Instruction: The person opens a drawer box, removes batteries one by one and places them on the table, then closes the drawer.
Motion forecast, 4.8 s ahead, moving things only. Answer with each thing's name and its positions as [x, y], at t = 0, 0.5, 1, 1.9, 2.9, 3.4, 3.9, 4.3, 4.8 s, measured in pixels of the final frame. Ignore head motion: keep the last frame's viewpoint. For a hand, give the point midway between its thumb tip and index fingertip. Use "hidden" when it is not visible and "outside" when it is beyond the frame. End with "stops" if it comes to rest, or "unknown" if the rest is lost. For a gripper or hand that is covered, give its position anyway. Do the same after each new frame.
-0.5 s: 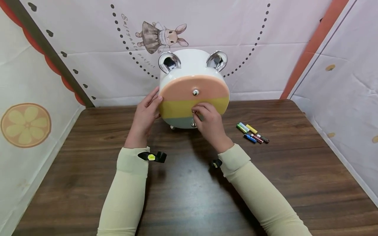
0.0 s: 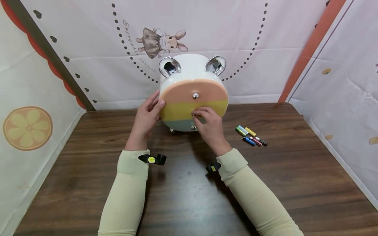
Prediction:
pale green drawer: [188, 125] [188, 125] [188, 125] [192, 125] [193, 130] [195, 135] [196, 138] stops
left hand: [159, 94] [159, 96] [160, 96] [160, 96] [159, 100] [160, 107] stops
right hand: [190, 114] [193, 117] [195, 123] [189, 126] [190, 136] [193, 145] [195, 150] stops

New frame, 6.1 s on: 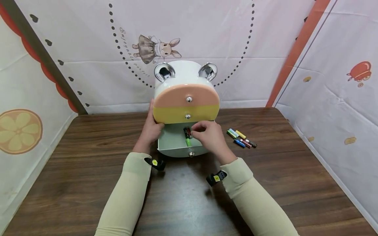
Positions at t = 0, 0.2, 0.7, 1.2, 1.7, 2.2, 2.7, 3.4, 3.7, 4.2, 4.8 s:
lime green battery: [188, 142] [188, 142] [188, 142] [188, 142] [186, 143] [188, 141] [189, 138] [201, 135] [207, 135] [218, 137] [230, 142]
right hand: [189, 131] [187, 132] [184, 136] [186, 142] [186, 143] [187, 141] [189, 141] [198, 137] [204, 137] [215, 137] [225, 141]

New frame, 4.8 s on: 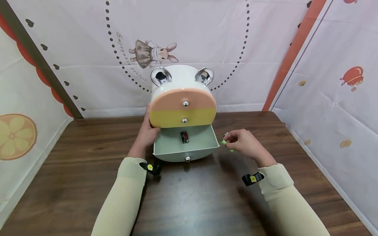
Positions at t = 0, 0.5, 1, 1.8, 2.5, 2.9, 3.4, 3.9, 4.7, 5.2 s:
lime green battery: [227, 146] [233, 149] [234, 150] [236, 154] [235, 154] [237, 155] stops
right hand: [222, 144] [230, 148] [232, 151] [234, 154] [234, 154] [234, 152] [227, 142] [212, 135] [194, 132] [192, 134]

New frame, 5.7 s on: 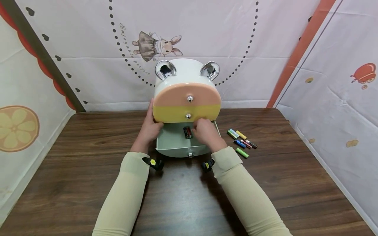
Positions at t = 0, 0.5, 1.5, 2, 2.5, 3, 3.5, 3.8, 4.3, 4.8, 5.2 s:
red and black battery: [189, 132] [189, 132] [189, 137] [188, 140] [190, 139] [195, 138] [200, 134] [204, 133] [216, 134] [231, 137] [238, 138]
right hand: [193, 131] [189, 131] [192, 133] [191, 136] [193, 135] [200, 137] [200, 138] [202, 137] [213, 138] [227, 141] [234, 142]

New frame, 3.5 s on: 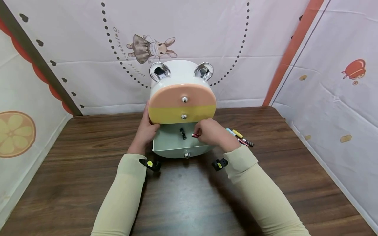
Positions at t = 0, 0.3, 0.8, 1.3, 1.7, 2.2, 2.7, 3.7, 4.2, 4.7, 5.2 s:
red and black battery: [196, 134] [200, 133] [212, 134] [226, 136] [233, 137] [236, 140] [244, 144] [245, 150] stops
right hand: [196, 138] [198, 137] [209, 138] [222, 140] [230, 141] [236, 143] [242, 146] [244, 152] [245, 153] [244, 150] [239, 140]

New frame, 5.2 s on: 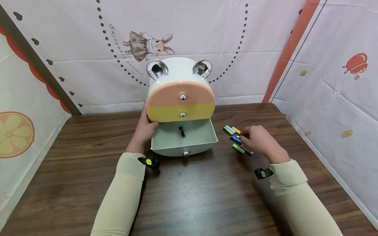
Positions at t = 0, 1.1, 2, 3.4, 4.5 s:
right hand: [239, 138] [205, 129] [191, 129] [182, 135] [183, 131]

